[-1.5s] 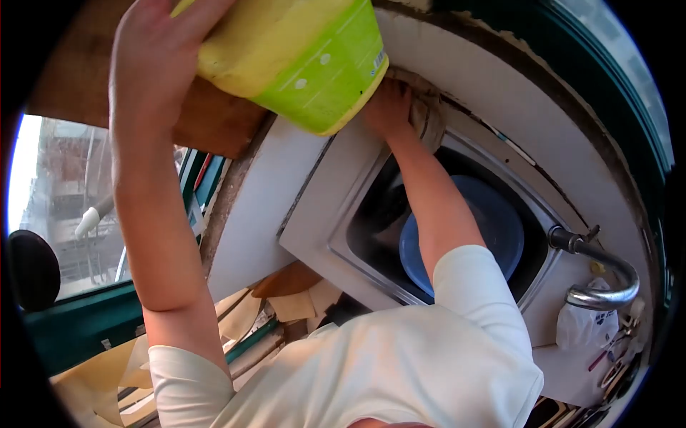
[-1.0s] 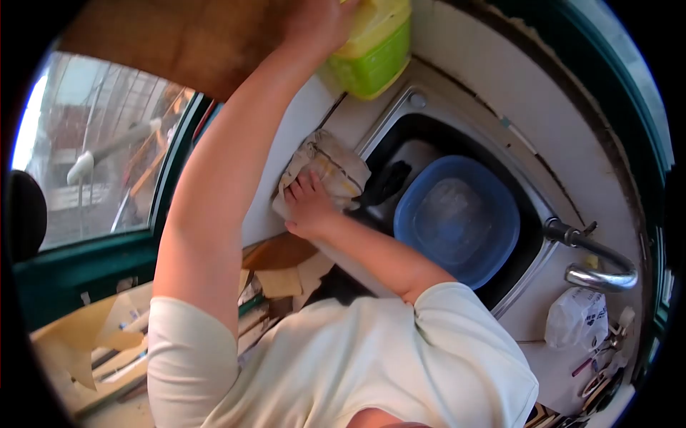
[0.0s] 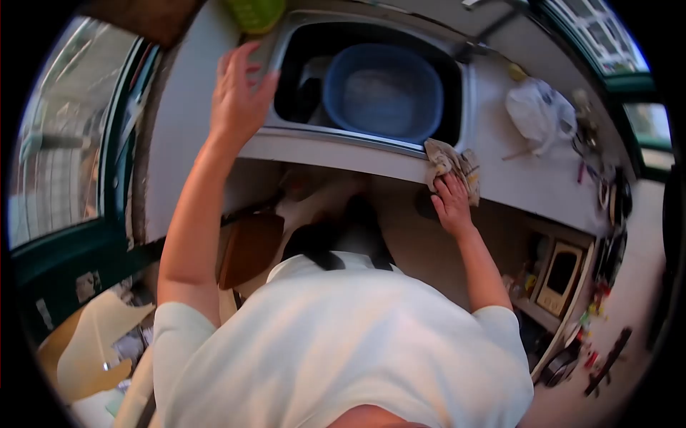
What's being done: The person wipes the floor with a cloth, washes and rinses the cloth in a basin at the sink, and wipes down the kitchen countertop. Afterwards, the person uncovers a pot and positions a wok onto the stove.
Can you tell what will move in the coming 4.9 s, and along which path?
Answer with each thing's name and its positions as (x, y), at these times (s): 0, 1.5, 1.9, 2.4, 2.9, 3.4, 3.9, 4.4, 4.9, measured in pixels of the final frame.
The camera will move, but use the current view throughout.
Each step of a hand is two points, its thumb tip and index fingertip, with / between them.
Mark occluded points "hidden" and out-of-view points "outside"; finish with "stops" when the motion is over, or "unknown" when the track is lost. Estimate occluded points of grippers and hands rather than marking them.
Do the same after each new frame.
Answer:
beige cleaning cloth: (452, 167) (497, 165) (534, 207) (581, 228) (557, 244) (471, 97) (369, 61) (373, 74) (387, 76)
blue plastic basin: (383, 94) (383, 94) (383, 94) (383, 94) (383, 94) (383, 94) (383, 94) (365, 86) (361, 80)
left hand: (276, 72)/(260, 45) (444, 202)/(454, 185) (482, 228)/(490, 215) (540, 241)/(543, 232) (543, 241)/(541, 224) (470, 90)/(468, 88) (373, 49)/(372, 52) (371, 50)/(368, 62) (394, 50)/(390, 53)
right hand: (434, 197)/(436, 179) (473, 175)/(480, 164) (527, 220)/(529, 214) (576, 233)/(578, 231) (562, 250)/(562, 239) (526, 83)/(526, 70) (484, 67)/(479, 52) (399, 84)/(406, 74) (394, 43)/(393, 45)

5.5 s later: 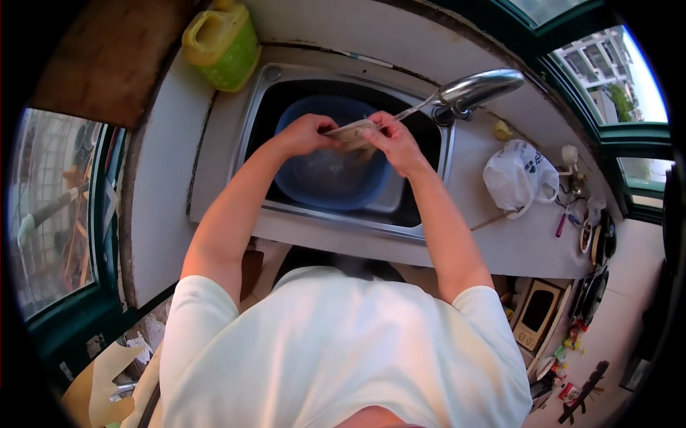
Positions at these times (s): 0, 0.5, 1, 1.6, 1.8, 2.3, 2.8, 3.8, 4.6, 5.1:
beige cleaning cloth: (354, 137) (350, 141) (368, 135) (362, 142) (355, 131) (334, 136) (334, 139) (335, 144) (318, 139) (332, 147)
left hand: (335, 145)/(335, 139) (354, 119)/(350, 114) (352, 128)/(355, 111) (374, 121)/(368, 120) (354, 99)/(357, 103) (334, 131)/(346, 127) (328, 137)/(337, 127) (311, 126)/(336, 129) (307, 129)/(321, 124) (322, 124)/(330, 130)
right hand: (365, 132)/(366, 126) (361, 126)/(359, 116) (390, 142)/(393, 132) (379, 129)/(380, 104) (353, 161)/(353, 129) (329, 141)/(337, 145) (332, 132)/(337, 135) (344, 156)/(344, 139) (311, 149)/(318, 151) (341, 158)/(342, 150)

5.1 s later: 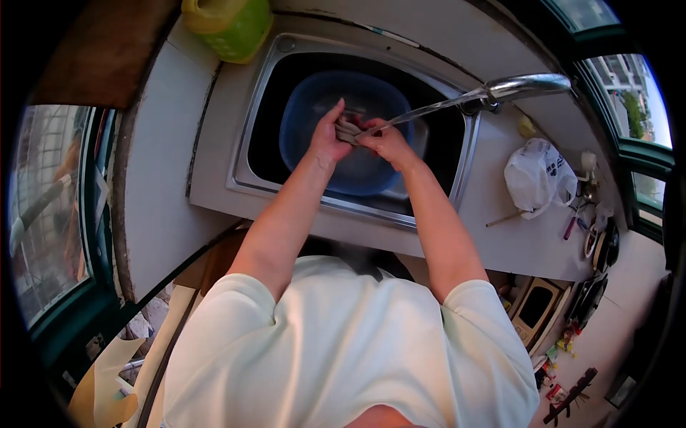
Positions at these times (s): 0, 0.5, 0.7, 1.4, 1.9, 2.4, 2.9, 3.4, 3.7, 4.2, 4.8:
beige cleaning cloth: (350, 128) (352, 140) (337, 125) (344, 126) (341, 129) (338, 132) (350, 131) (357, 156) (366, 149) (364, 123) (388, 166)
left hand: (340, 102)/(349, 110) (354, 123)/(366, 119) (330, 122)/(348, 118) (336, 112)/(350, 118) (350, 126)/(361, 119) (326, 104)/(348, 109) (332, 125)/(341, 123) (365, 134)/(369, 140) (370, 137)/(378, 142) (350, 116)/(371, 114) (403, 175)/(401, 168)
right hand: (360, 142)/(361, 132) (369, 108)/(372, 115) (337, 134)/(342, 131) (358, 131)/(362, 115) (342, 140)/(349, 136) (333, 138)/(340, 123) (363, 110)/(366, 109) (371, 164)/(365, 146) (371, 124)/(377, 119) (372, 105)/(356, 95) (374, 135)/(364, 131)

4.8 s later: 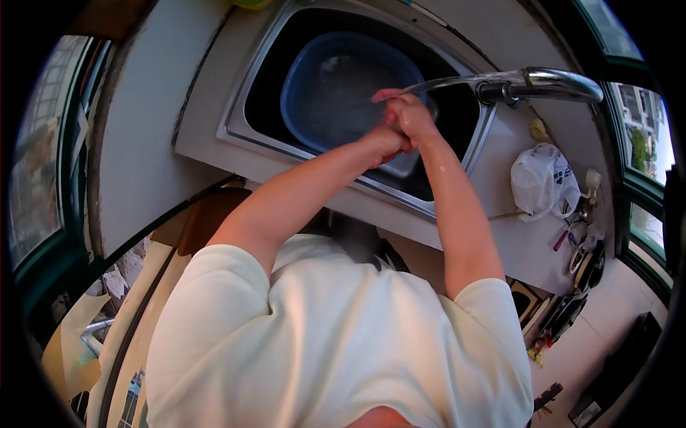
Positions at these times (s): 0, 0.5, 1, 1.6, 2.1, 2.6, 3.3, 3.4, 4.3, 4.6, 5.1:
beige cleaning cloth: (397, 137) (303, 86) (269, 82) (278, 74) (360, 73) (366, 76) (366, 78) (357, 83) (385, 102) (367, 94) (360, 85)
blue plastic basin: (353, 93) (355, 97) (415, 125) (451, 119) (360, 86) (349, 89) stops
left hand: (411, 149)/(410, 142) (320, 114)/(312, 107) (286, 109)/(281, 97) (296, 98)/(289, 88) (357, 76)/(359, 81) (359, 73)/(364, 71) (381, 94)/(373, 81) (373, 89)/(365, 76) (376, 78)/(382, 72) (353, 67)/(387, 80) (352, 74)/(367, 71)
right hand: (387, 101)/(377, 96) (398, 133)/(405, 136) (487, 116)/(490, 123) (510, 100)/(514, 96) (408, 96)/(422, 86) (393, 94)/(394, 88) (381, 78)/(381, 74) (389, 80)/(391, 74) (383, 79)/(382, 72) (358, 95)/(353, 100) (367, 71)/(380, 73)

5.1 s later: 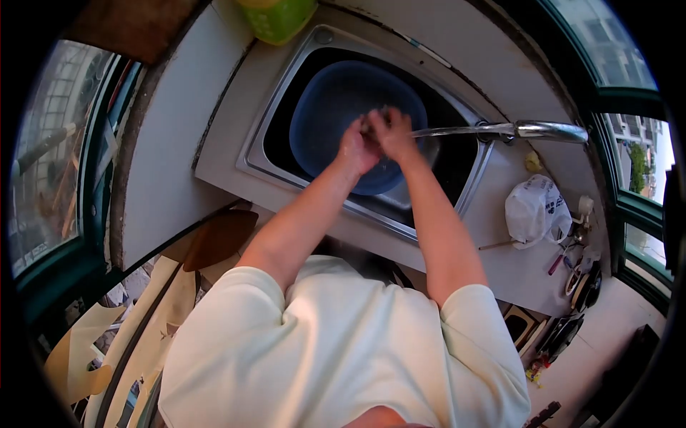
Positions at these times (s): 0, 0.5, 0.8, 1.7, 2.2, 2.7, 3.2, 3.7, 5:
beige cleaning cloth: (370, 127) (374, 134) (367, 117) (390, 136) (367, 131) (392, 135) (391, 191) hidden (439, 230)
left hand: (364, 117)/(377, 114) (379, 131)/(387, 123) (352, 110)/(380, 124) (385, 115)/(397, 135) (367, 115)/(379, 123) (405, 131)/(404, 136) (406, 196)/(406, 188) (378, 174)/(378, 166) (443, 227)/(437, 212)
right hand: (377, 114)/(388, 115) (381, 121)/(388, 120) (374, 127)/(371, 122) (401, 124)/(394, 125) (402, 120)/(399, 116) (530, 123)/(524, 124) (405, 176)/(394, 150) (388, 164)/(388, 152) (448, 241)/(447, 221)

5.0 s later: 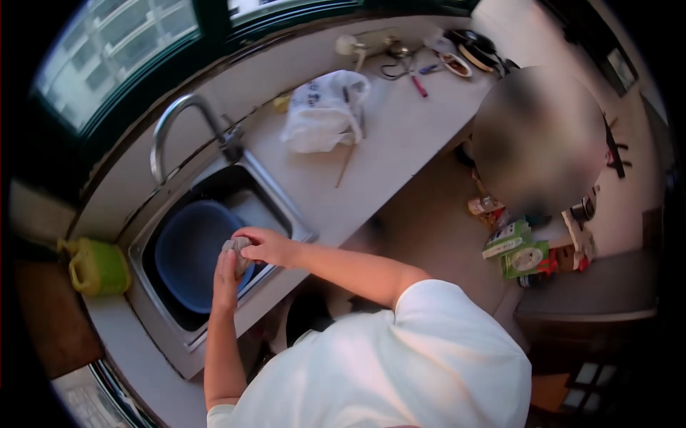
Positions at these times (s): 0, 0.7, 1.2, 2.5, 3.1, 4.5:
beige cleaning cloth: (239, 254) (519, 235) (526, 225) (555, 144) (533, 124) (520, 117)
left hand: (232, 252)/(236, 245) (512, 221)/(511, 214) (525, 221)/(527, 215) (540, 135)/(537, 133) (518, 135)/(515, 134) (508, 138)/(505, 139)
right hand: (242, 252)/(232, 245) (525, 256)/(528, 257) (527, 225)/(524, 222) (556, 140)/(552, 139) (526, 114)/(529, 113) (514, 116)/(512, 112)

